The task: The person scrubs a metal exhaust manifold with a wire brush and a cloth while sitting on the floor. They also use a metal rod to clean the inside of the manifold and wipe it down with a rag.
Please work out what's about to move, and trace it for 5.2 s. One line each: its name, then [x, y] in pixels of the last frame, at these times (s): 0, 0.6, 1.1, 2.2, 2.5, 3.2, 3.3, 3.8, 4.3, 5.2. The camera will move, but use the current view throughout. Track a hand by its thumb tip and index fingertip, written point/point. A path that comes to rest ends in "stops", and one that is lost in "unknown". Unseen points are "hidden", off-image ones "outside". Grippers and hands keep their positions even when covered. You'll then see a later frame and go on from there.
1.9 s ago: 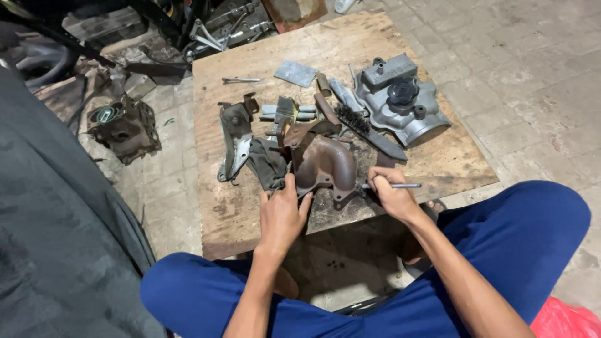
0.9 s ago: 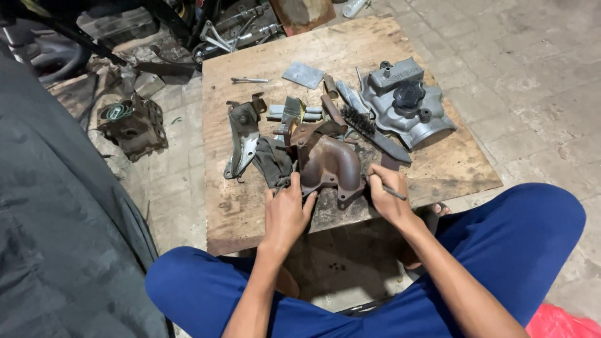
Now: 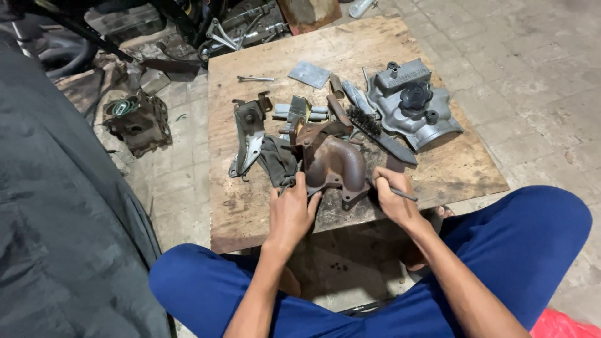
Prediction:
thin metal rod: [394, 191] [400, 194] [388, 192] [393, 197] [388, 192] [391, 189] [391, 186] [404, 182] [405, 186] [401, 182]
right hand: [381, 181]/[376, 191] [383, 184]/[377, 194] [377, 180]/[373, 190] [375, 185]/[373, 195] [374, 181]/[372, 191] [376, 180]/[371, 188] [375, 177]/[369, 185] [386, 167]/[389, 162] [393, 178]/[384, 186] [391, 174]/[382, 180]

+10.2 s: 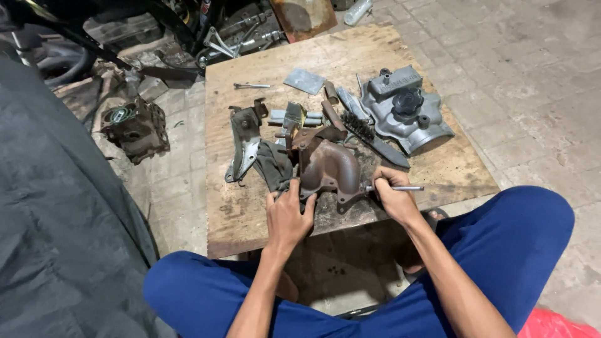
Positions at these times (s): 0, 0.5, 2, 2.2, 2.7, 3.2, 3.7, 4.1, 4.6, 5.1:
thin metal rod: [394, 188] [389, 186] [392, 200] [388, 196] [393, 202] [390, 203] [389, 204] [391, 201] [387, 202] [394, 197]
right hand: [378, 183]/[371, 190] [377, 176]/[369, 183] [377, 189]/[372, 201] [374, 185]/[370, 196] [375, 193]/[372, 204] [372, 194]/[370, 205] [374, 191]/[370, 201] [374, 191]/[369, 200] [371, 191]/[366, 201] [376, 190]/[367, 193]

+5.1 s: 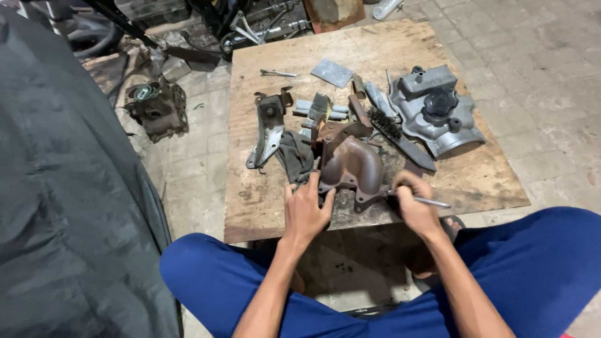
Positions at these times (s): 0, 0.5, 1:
thin metal rod: [419, 199] [432, 186] [425, 193]
right hand: [400, 190]/[390, 192] [436, 163]/[419, 172] [411, 183]/[401, 183]

